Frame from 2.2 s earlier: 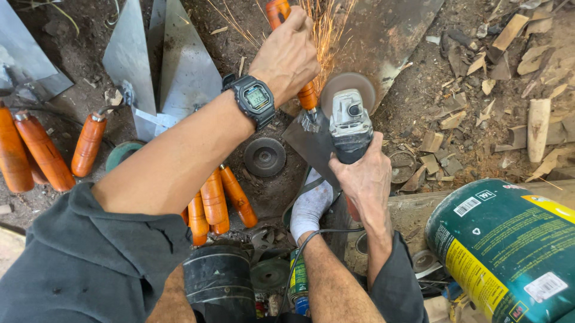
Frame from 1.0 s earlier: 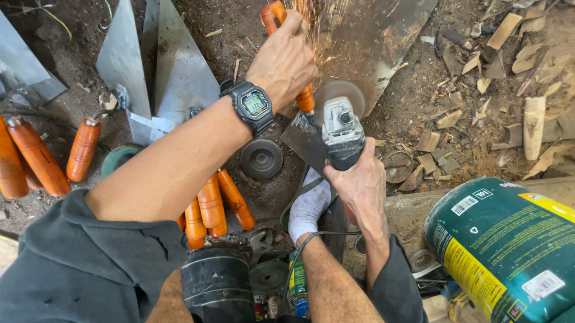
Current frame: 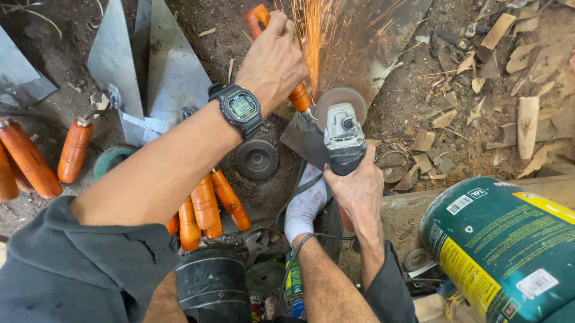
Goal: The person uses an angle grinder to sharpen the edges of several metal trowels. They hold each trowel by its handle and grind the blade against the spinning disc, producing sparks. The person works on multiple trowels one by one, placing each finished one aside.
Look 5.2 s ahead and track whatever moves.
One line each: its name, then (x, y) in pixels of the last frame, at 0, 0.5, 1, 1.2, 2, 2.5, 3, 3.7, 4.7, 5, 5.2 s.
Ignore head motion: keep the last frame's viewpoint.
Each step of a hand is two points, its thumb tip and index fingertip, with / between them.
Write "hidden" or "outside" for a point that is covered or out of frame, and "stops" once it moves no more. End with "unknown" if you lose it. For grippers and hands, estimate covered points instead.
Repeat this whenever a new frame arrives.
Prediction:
angle grinder: (345, 142) (343, 147) (347, 146) (345, 148) (413, 149) (387, 152) (383, 156) (383, 159) (328, 162) (328, 159) (330, 156)
trowel with orange handle: (306, 117) (306, 117) (307, 115) (306, 116) (196, 94) (5, 80) (13, 84) stops
trowel with orange handle: (112, 93) (112, 93) (112, 93) (112, 93) (112, 93) (112, 93) (106, 88) (288, 97) (303, 116) stops
left hand: (284, 69)/(277, 64) (279, 72)/(272, 65) (281, 73)/(273, 68) (279, 71)/(271, 66) (104, 134)/(108, 105) (41, 153)/outside (92, 134)/(68, 111) (261, 169)/(250, 151) (307, 193)/(307, 181) stops
right hand: (328, 166)/(359, 149) (327, 170)/(357, 156) (327, 170)/(358, 157) (327, 171)/(359, 158) (386, 156)/(405, 145) (367, 157)/(380, 146) (363, 162)/(375, 150) (355, 174)/(368, 163) (315, 184)/(344, 170) (314, 181)/(344, 168) (315, 179)/(345, 167)

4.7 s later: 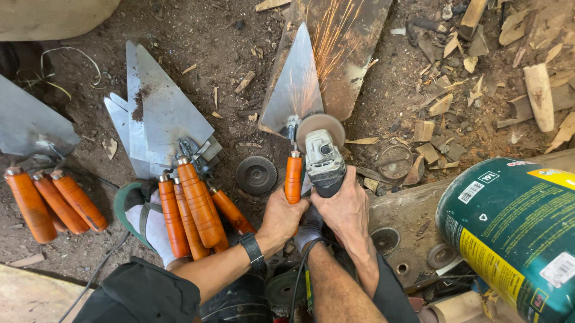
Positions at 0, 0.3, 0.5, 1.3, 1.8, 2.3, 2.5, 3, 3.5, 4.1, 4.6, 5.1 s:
angle grinder: (324, 166) (324, 163) (325, 160) (329, 156) (330, 149) (332, 145) (331, 141) (334, 141) (336, 144) (337, 147) (336, 152) (338, 154)
left hand: (309, 200)/(308, 188) (307, 202)/(306, 190) (307, 202)/(305, 189) (306, 203)/(306, 190) (304, 203)/(304, 190) (296, 202)/(294, 191) (291, 203)/(289, 190) (291, 201)/(289, 187) (297, 202)/(293, 191) (300, 201)/(295, 191) stops
right hand: (314, 190)/(342, 172) (313, 187)/(342, 170) (314, 186)/(342, 169) (315, 180)/(345, 162) (319, 175)/(348, 156) (324, 173)/(352, 151) (324, 169)/(352, 147) (325, 167)/(354, 147) (325, 170)/(351, 150) (323, 174)/(350, 157) (323, 178)/(351, 160) (324, 180)/(352, 163)

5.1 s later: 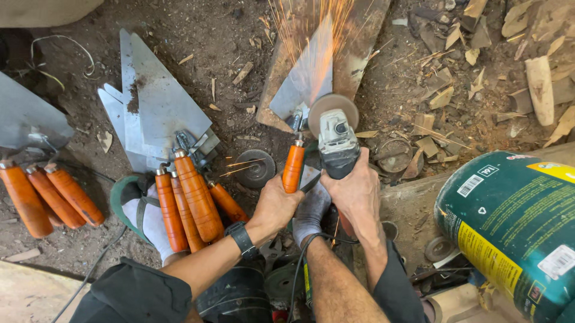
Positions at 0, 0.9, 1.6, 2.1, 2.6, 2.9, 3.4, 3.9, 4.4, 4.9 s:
angle grinder: (338, 146) (335, 154) (333, 159) (331, 160) (362, 149) (344, 146) (331, 145) (330, 143) (328, 135) (328, 135)
trowel with orange handle: (298, 117) (299, 117) (299, 116) (299, 116) (300, 119) (290, 110) stops
left hand: (301, 194)/(298, 184) (302, 196)/(299, 186) (303, 194)/(300, 183) (303, 194)/(300, 184) (242, 138)/(241, 128) (252, 60)/(251, 57) (258, 51)/(257, 45) (264, 42)/(260, 31) (267, 42)/(264, 34) (268, 42)/(266, 36)
right hand: (324, 173)/(352, 156) (323, 181)/(351, 161) (323, 184)/(350, 165) (320, 184)/(349, 166) (341, 170)/(372, 156) (329, 172)/(357, 155) (319, 173)/(345, 153) (319, 170)/(347, 149) (318, 164)/(349, 141) (319, 163)/(348, 140)

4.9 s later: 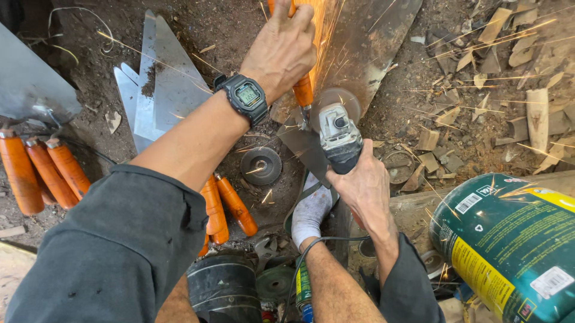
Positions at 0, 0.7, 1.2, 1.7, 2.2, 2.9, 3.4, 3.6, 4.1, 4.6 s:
angle grinder: (341, 141) (339, 133) (340, 129) (344, 131) (347, 132) (347, 138) (349, 141) (348, 143) (349, 145) (351, 147)
left hand: (297, 44)/(295, 37) (296, 45)/(291, 41) (299, 47)/(295, 41) (292, 51)/(292, 42) (295, 51)/(290, 46) (292, 49)/(287, 45) (292, 48)/(290, 44) (292, 51)/(288, 49) (294, 50)/(291, 46) (289, 52)/(288, 44)
right hand: (329, 168)/(359, 148) (328, 162)/(357, 141) (327, 157)/(359, 138) (329, 157)/(359, 139) (333, 158)/(363, 142) (333, 163)/(363, 146) (334, 165)/(366, 148) (334, 167)/(363, 149) stops

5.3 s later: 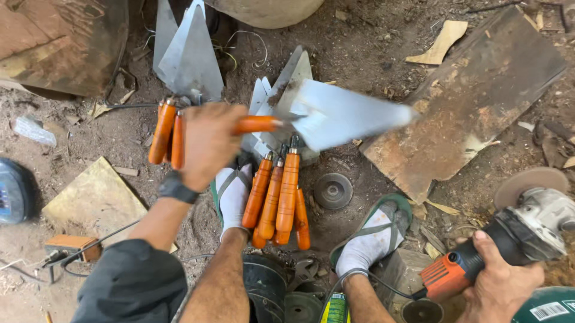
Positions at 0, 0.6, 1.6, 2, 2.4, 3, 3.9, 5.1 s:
angle grinder: (503, 240) (476, 229) (481, 231) (439, 222) (405, 218) (400, 218) (404, 215) (415, 205)
trowel with orange handle: (301, 118) (190, 95) (198, 97) stops
trowel with orange handle: (295, 144) (295, 144) (366, 153) (380, 163) (383, 172) (382, 173) (386, 172) (388, 171)
left hand: (234, 133)/(241, 119) (186, 135)/(160, 126) (334, 194)/(323, 174) (368, 226)/(365, 210) (365, 237)/(365, 226) (368, 238)/(370, 226) (368, 239)/(369, 228) (367, 233)/(366, 225)
right hand: (477, 237)/(493, 236) (452, 227)/(468, 221) (449, 236)/(470, 229) (410, 233)/(444, 231) (388, 236)/(420, 232) (383, 235)/(415, 233) (388, 231)/(421, 228) (395, 224)/(433, 219)

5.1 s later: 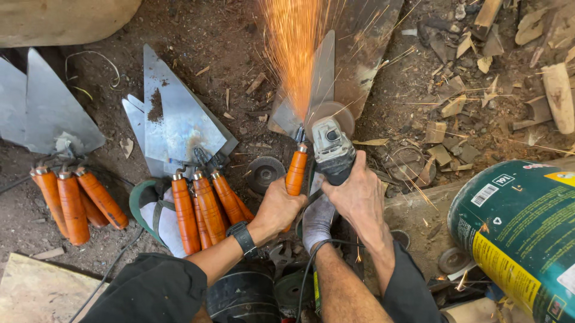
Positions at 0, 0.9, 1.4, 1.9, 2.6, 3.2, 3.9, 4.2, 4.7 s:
angle grinder: (333, 153) (337, 141) (341, 145) (341, 147) (341, 152) (342, 156) (349, 153) (349, 155) (369, 152)
trowel with orange handle: (300, 130) (304, 128) (305, 127) (306, 126) (306, 124) (307, 124) (307, 122) (307, 121) (307, 117)
left hand: (305, 199)/(302, 190) (302, 196)/(296, 191) (310, 196)/(307, 188) (313, 194)/(309, 187) (316, 195)/(313, 187) (317, 193)/(314, 185) (318, 192)/(314, 183) (318, 192)/(314, 182) (305, 181)/(297, 169)
right hand: (323, 179)/(355, 158) (328, 169)/(358, 146) (331, 170)/(360, 150) (331, 172)/(359, 153) (332, 178)/(360, 159) (333, 180)/(361, 162) (335, 179)/(363, 164) (335, 179)/(363, 165) (349, 173)/(380, 161)

